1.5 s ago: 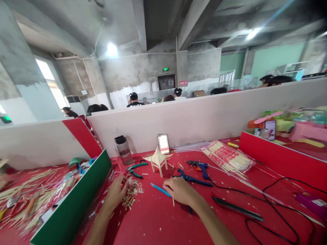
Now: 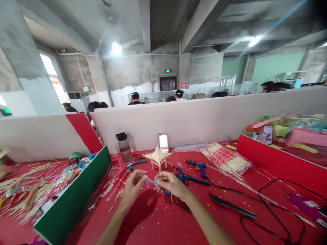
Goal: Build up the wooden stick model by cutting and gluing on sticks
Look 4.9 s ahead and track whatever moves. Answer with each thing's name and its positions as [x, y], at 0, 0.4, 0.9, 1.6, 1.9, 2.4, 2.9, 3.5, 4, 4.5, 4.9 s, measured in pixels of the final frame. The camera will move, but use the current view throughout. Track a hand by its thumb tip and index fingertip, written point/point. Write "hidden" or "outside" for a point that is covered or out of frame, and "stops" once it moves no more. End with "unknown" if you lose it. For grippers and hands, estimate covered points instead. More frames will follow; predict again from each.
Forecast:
crumpled clear plastic scrap: [156, 187] [156, 190] [157, 186] [158, 189] [157, 185] [157, 189] [158, 190] [158, 193] [154, 189] [154, 192] [154, 196]
left hand: [145, 177]/[145, 176] [149, 180]/[148, 183] [152, 183]/[151, 185] [139, 173]/[137, 175] [150, 181]/[151, 177] [153, 184]/[154, 188] [143, 176]/[143, 178] [148, 181]/[148, 186] [152, 185]/[153, 184] [152, 191]/[156, 188] [154, 194]/[159, 189]
right hand: [156, 182]/[156, 181] [154, 187]/[156, 193] [156, 181]/[156, 181] [154, 185]/[156, 187] [157, 182]/[155, 180] [154, 184]/[157, 187] [156, 182]/[156, 184] [153, 187]/[157, 190] [159, 188]/[155, 188] [159, 188]/[156, 186] [163, 188]/[161, 184]

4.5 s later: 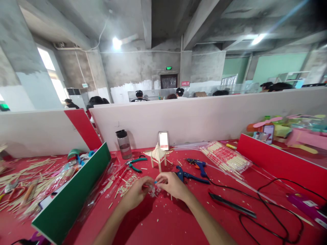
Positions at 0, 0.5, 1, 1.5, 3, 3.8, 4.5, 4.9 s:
translucent pen cap: hidden [152, 179] [158, 174] stops
thin wooden stick: hidden hidden hidden hidden [125, 168] [150, 174] [149, 178] [140, 171]
crumpled clear plastic scrap: [154, 190] [154, 193] [147, 187] [133, 182] stops
left hand: [151, 189]/[156, 185] [154, 191]/[159, 187] [150, 187]/[152, 191] [130, 169]/[133, 167] [122, 165]/[120, 166] [130, 171]/[129, 179] [147, 177]/[148, 177] [141, 172]/[143, 179]
right hand: [159, 185]/[156, 184] [162, 186]/[161, 182] [167, 182]/[163, 181] [164, 181]/[162, 182] [161, 180]/[159, 182] [159, 177]/[158, 179] [156, 180]/[156, 182] [154, 187]/[155, 190]

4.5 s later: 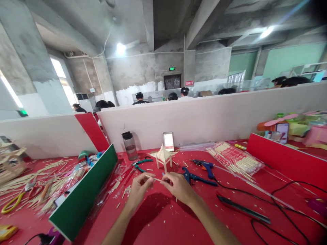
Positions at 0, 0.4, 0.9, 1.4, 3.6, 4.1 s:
thin wooden stick: [155, 179] [146, 172] [159, 181] [160, 174] [159, 159] [162, 158]
left hand: [152, 178]/[154, 178] [146, 173]/[149, 180] [157, 183]/[155, 188] [130, 180]/[139, 168] unknown
right hand: [162, 181]/[162, 183] [160, 188]/[161, 191] [162, 181]/[160, 184] [167, 173]/[162, 173] [164, 158]/[166, 158] [166, 157]/[167, 156]

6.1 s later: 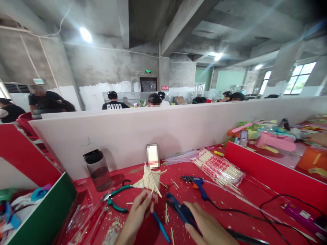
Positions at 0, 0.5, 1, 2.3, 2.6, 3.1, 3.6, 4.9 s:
dark blue cutting pliers: [184, 213] [168, 215] [152, 216] [155, 207] [155, 207] [155, 209] [155, 208] [182, 215]
thin wooden stick: [152, 191] [137, 195] [143, 199] [146, 197] [147, 198] [145, 198] [147, 198] [151, 192]
left hand: [154, 193]/[155, 200] [140, 196]/[135, 208] [146, 201]/[145, 208] [151, 197]/[148, 204] [153, 197]/[148, 204] [150, 197]/[145, 204] [152, 199]/[146, 205] [153, 193]/[155, 196]

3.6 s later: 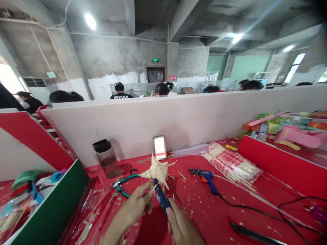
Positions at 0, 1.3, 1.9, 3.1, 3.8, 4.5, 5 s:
blue marker pen: [167, 215] [167, 215] [167, 215] [167, 215] [167, 215] [167, 215] [163, 210]
dark blue cutting pliers: [163, 200] [192, 210] [183, 205] stops
thin wooden stick: [154, 189] [158, 182] stops
left hand: [159, 190]/[153, 195] [160, 184]/[162, 187] [161, 183]/[162, 193] [162, 182]/[162, 191] stops
right hand: [169, 213]/[164, 198] [185, 192]/[182, 185] [167, 173]/[164, 175] [165, 175]/[164, 176] [166, 174]/[164, 176] [178, 193]/[179, 196] [166, 214]/[167, 211]

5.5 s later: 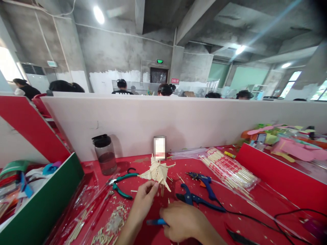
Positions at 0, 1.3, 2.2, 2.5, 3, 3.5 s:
blue marker pen: [161, 222] [158, 215] [182, 205] [186, 180] [176, 176] [173, 178]
translucent pen cap: [151, 223] [152, 214] stops
right hand: [169, 229]/[166, 224] [152, 224]/[159, 214] [181, 214]/[177, 207] [180, 173]/[178, 169] [168, 180]/[167, 180] [166, 181]/[166, 183]

